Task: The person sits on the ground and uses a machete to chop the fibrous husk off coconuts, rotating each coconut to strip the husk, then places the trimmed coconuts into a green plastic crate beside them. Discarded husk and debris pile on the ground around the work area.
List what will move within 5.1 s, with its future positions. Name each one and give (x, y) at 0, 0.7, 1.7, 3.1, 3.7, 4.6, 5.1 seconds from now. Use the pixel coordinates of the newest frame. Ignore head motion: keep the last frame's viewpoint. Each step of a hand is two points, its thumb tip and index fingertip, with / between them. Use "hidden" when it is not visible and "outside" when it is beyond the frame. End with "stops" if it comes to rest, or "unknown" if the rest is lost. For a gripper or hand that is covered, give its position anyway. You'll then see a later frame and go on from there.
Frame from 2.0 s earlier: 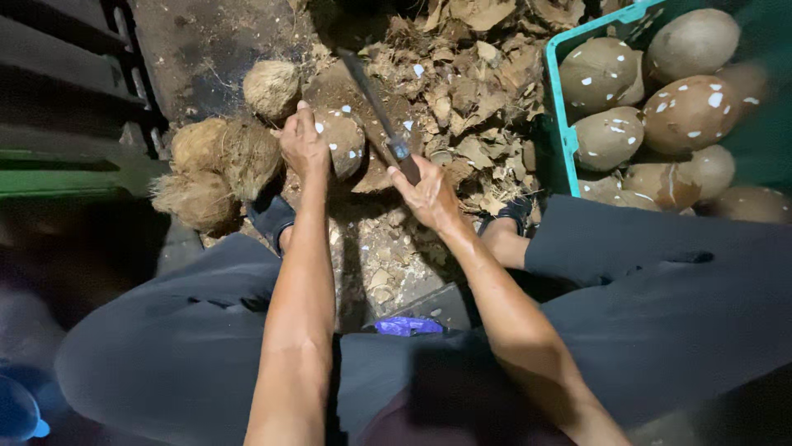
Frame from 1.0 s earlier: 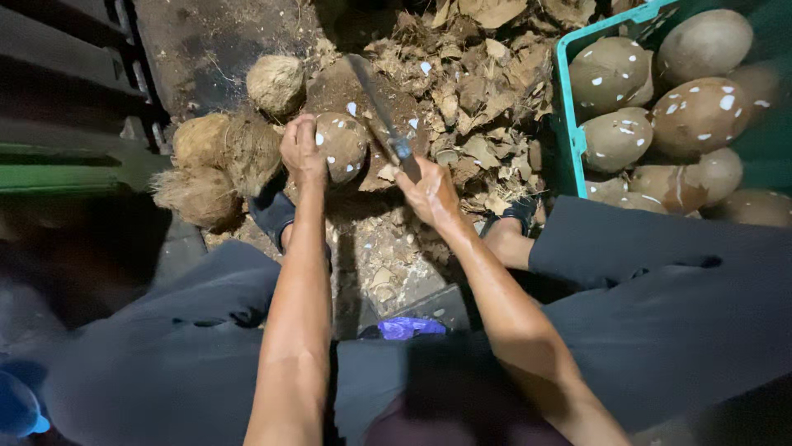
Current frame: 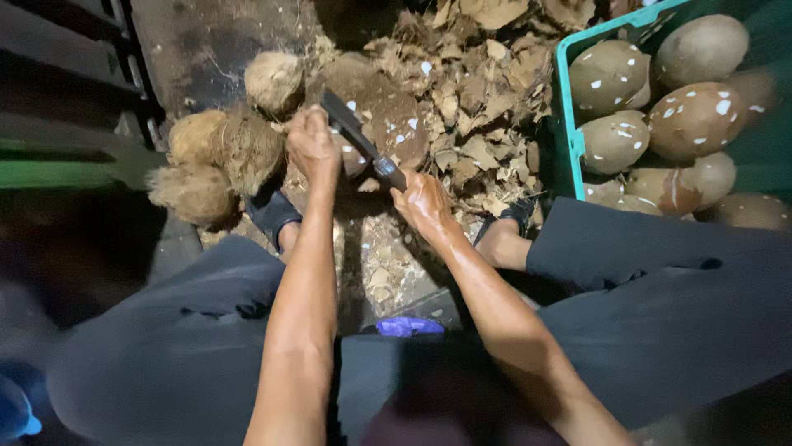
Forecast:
machete with wooden handle: (375, 159) (393, 138) (388, 180) (409, 162) (429, 174) (470, 117) (535, 94)
smooth white-spotted coconut: (337, 146) (332, 149) (436, 124) (630, 180) stops
shaggy fibrous coconut: (194, 195) (194, 195) (194, 195) (194, 195) (208, 197) (149, 147) (342, 138)
left hand: (316, 104)/(316, 109) (309, 117)/(310, 106) (413, 97)/(409, 79) (287, 135)/(249, 134) (236, 182)/(212, 231) (191, 114)/(130, 154) (326, 111)/(316, 46)
right hand: (395, 186)/(401, 177) (391, 175)/(402, 180) (365, 182)/(378, 191) (387, 187)/(396, 195) (404, 197)/(414, 209) (448, 152)/(463, 160) (495, 113)/(507, 128)

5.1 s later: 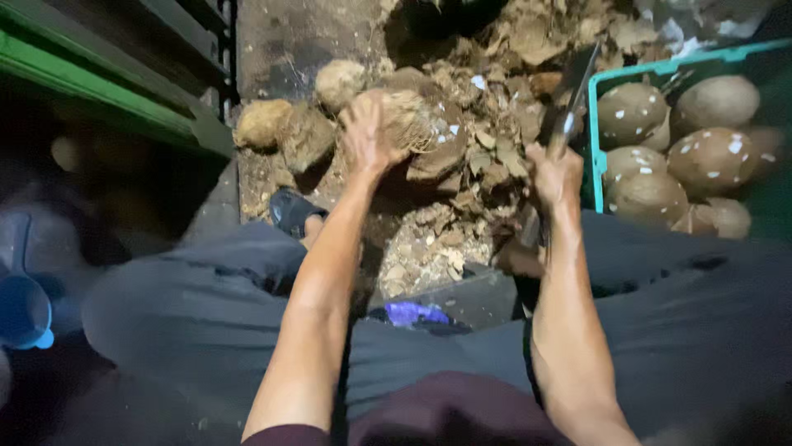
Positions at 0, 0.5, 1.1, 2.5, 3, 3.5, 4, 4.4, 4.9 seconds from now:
machete with wooden handle: (563, 130) (451, 135) (464, 149) (434, 168) (430, 175) (432, 177) (429, 179) (435, 174) (416, 172)
shaggy fibrous coconut: (394, 121) (386, 116) (403, 117) (383, 132) (380, 131) (383, 130) (377, 129) (356, 139) (359, 143)
left hand: (376, 116)/(381, 58) (366, 70)/(368, 86) (412, 99)/(383, 88) (388, 120)/(366, 98) (382, 111)/(374, 106) (371, 109)/(358, 101) (364, 102)/(340, 108) (349, 111)/(336, 113) (351, 122)/(339, 121)
right hand: (525, 142)/(534, 158) (440, 164)/(448, 160) (444, 172)/(456, 188) (423, 197)/(438, 207) (424, 195)/(434, 201) (412, 202)/(431, 217) (414, 206)/(423, 217) (413, 203)/(426, 208) (415, 206)/(422, 215)

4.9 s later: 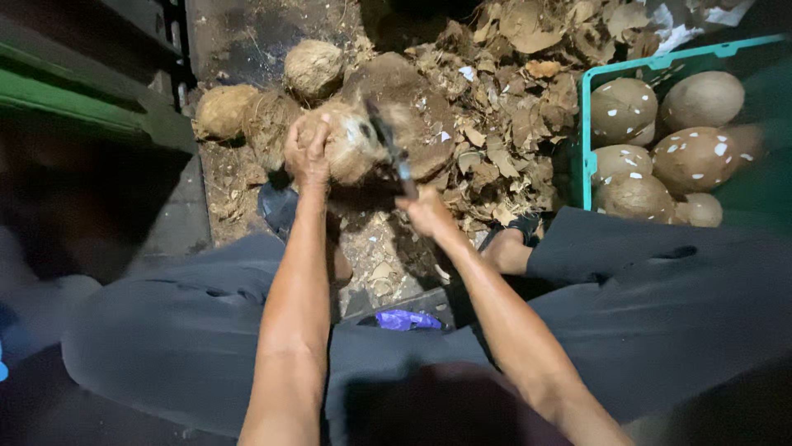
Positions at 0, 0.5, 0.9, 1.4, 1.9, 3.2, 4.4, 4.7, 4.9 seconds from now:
machete with wooden handle: (398, 164) (401, 172) (442, 124) (453, 165) (432, 151) (432, 151) (499, 66) (458, 124) (432, 137)
shaggy fibrous coconut: (340, 142) (341, 144) (337, 146) (350, 142) (344, 137) (360, 126) stops
left hand: (328, 111)/(313, 108) (335, 115)/(320, 107) (315, 108)/(315, 104) (333, 112)/(329, 112) (377, 127)/(338, 96) (362, 88)/(332, 96) (362, 94)/(330, 91) (352, 90)/(330, 103) (346, 91)/(323, 100)
right hand: (398, 198)/(405, 207) (386, 203)/(402, 212) (428, 167)/(443, 175) (409, 164)/(395, 118) (381, 142)/(389, 153) outside (492, 120)/(502, 97) (444, 162)/(450, 162) (431, 171)/(437, 175)

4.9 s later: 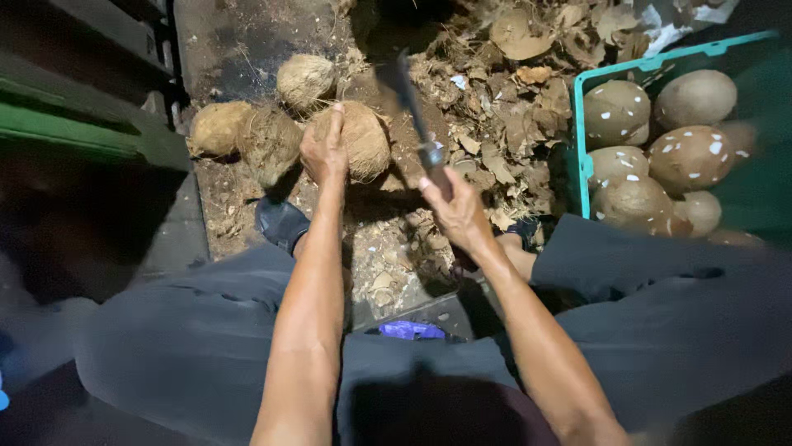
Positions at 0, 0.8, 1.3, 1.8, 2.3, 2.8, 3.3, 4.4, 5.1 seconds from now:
machete with wooden handle: (427, 146) (408, 173) (486, 128) (497, 135) (410, 159) (408, 164) (410, 151) (429, 130) (404, 155)
left hand: (339, 103)/(316, 113) (334, 111)/(325, 118) (328, 102)/(316, 109) (332, 99)/(323, 109) (332, 90)/(323, 105) (328, 90)/(324, 113) (329, 91)/(317, 111) (324, 100)/(324, 106) (329, 94)/(321, 104)
right hand: (427, 179)/(434, 182) (394, 191)/(396, 196) (464, 150)/(468, 160) (479, 152)/(491, 156) (409, 184)/(414, 182) (403, 183)/(409, 192) (404, 181)/(406, 184) (419, 165)/(429, 181) (398, 177)/(409, 187)

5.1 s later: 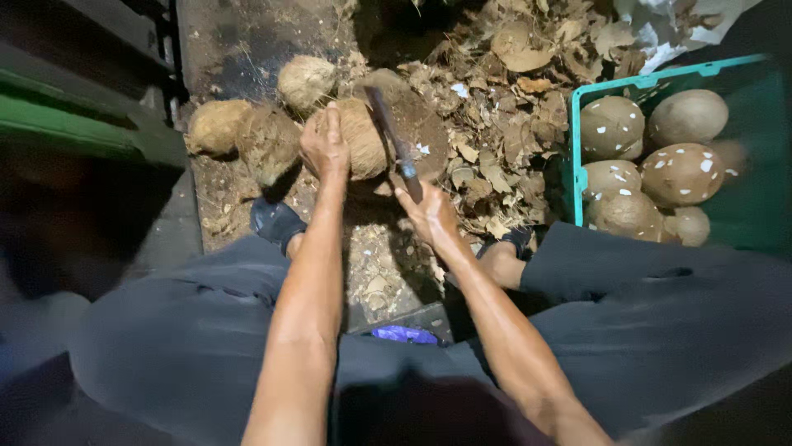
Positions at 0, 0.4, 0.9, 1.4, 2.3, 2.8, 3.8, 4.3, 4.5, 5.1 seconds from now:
machete with wooden handle: (402, 161) (415, 164) (405, 165) (429, 137) (412, 187) (465, 136) (451, 128) (396, 162) (411, 137) (411, 169)
left hand: (331, 97)/(321, 106) (335, 109)/(329, 91) (341, 97)/(332, 103) (346, 113)/(333, 102) (340, 127)/(324, 120) (333, 122)/(325, 114) (337, 97)/(333, 110) (331, 102)/(332, 120) (332, 101)/(332, 118) (355, 124)/(341, 110)
right hand: (396, 182)/(406, 192) (404, 188)/(414, 190) (409, 186)/(415, 171) (413, 177)/(422, 181) (405, 212)/(423, 222) (445, 159)/(452, 170) (417, 167)/(421, 188) (396, 185)/(406, 196) (399, 173)/(409, 187) (401, 199)/(416, 208)

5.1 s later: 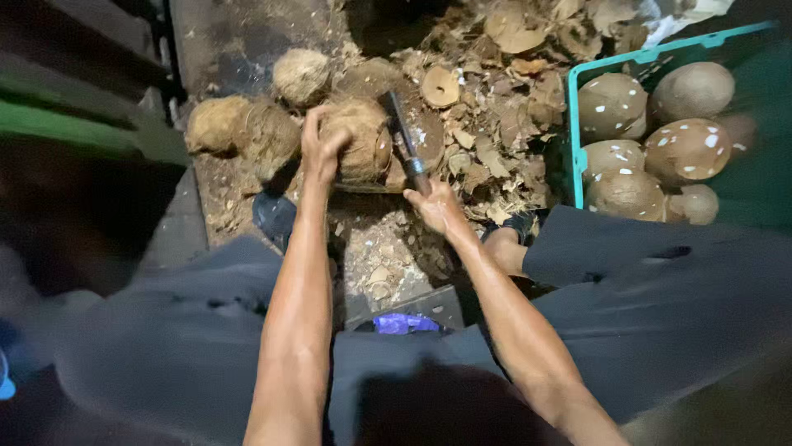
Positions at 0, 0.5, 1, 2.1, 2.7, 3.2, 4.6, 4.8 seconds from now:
machete with wooden handle: (411, 159) (422, 132) (401, 155) (403, 163) (448, 117) (444, 144) (411, 159) (407, 163)
left hand: (352, 115)/(338, 101) (333, 86)/(336, 102) (331, 89)/(329, 103) (341, 111)/(332, 108) (361, 87)/(352, 92) (354, 89)/(343, 96) (346, 97)/(337, 102) (326, 105)/(325, 107)
right hand: (402, 189)/(418, 198) (404, 168)/(416, 184) (397, 173)/(405, 189) (392, 191)/(410, 203) (422, 161)/(434, 185) (417, 167)/(417, 181) (404, 188)/(414, 202) (395, 192)/(413, 205)

